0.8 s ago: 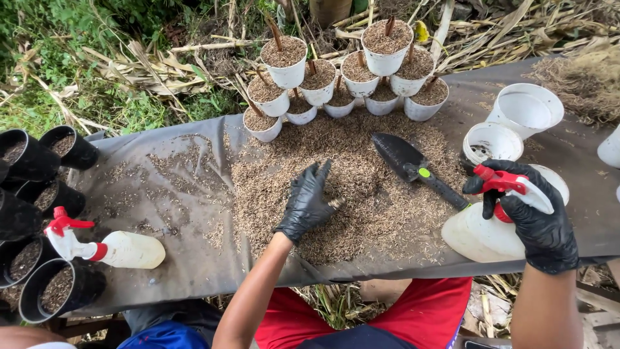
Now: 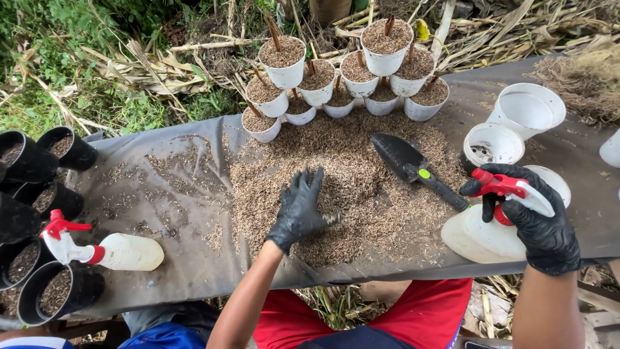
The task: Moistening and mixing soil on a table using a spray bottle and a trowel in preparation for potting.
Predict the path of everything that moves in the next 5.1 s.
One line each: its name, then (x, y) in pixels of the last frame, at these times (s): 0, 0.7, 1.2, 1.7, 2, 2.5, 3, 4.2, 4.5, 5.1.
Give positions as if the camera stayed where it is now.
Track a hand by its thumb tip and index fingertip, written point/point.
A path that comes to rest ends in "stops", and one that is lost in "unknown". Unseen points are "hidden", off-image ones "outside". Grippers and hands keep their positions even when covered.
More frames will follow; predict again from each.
large white spray bottle with red trigger: (492, 222) (493, 222) (492, 222) (493, 221) (491, 221) (495, 221) (499, 224) (534, 247) (531, 260) (502, 218)
left hand: (339, 221)/(320, 163) (343, 173)/(320, 127) (356, 197)/(333, 149) (342, 166)/(322, 128) (343, 203)/(322, 163) (342, 187)/(325, 150) (322, 171)/(329, 156) (336, 189)/(325, 161) stops
right hand: (506, 204)/(485, 168) (500, 202)/(484, 166) (499, 204)/(484, 167) (502, 201)/(484, 167) (500, 202)/(484, 166) (501, 199)/(483, 168) (502, 201)/(481, 172) (564, 226)/(525, 200) (525, 236)/(510, 202) (475, 199)/(455, 165)

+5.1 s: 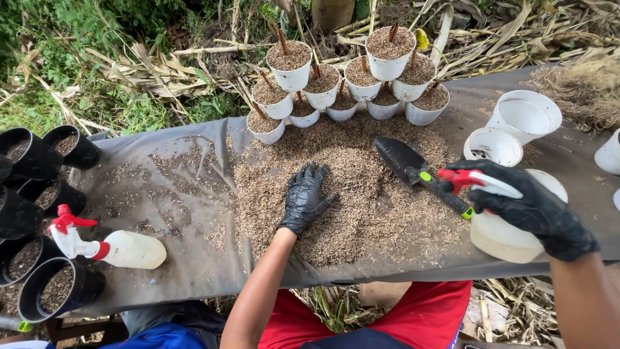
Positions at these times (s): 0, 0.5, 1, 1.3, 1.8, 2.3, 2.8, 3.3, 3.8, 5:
large white spray bottle with red trigger: (499, 219) (481, 210) (496, 212) stops
left hand: (338, 193)/(327, 164) (338, 192)/(327, 164) (337, 190)/(326, 164) (322, 179)/(323, 167) (326, 203)/(308, 168) (312, 163)/(301, 138) (342, 200)/(318, 158) (333, 174)/(320, 145) (352, 191)/(327, 147) (366, 178)/(362, 156)
right hand: (472, 201)/(454, 167) (432, 188)/(416, 163) (462, 193)/(441, 162) (453, 184)/(431, 168) (475, 198)/(453, 176) (474, 198)/(450, 168) (474, 199)/(451, 168) (475, 197)/(453, 170) (474, 198)/(454, 166) (469, 195)/(445, 170)

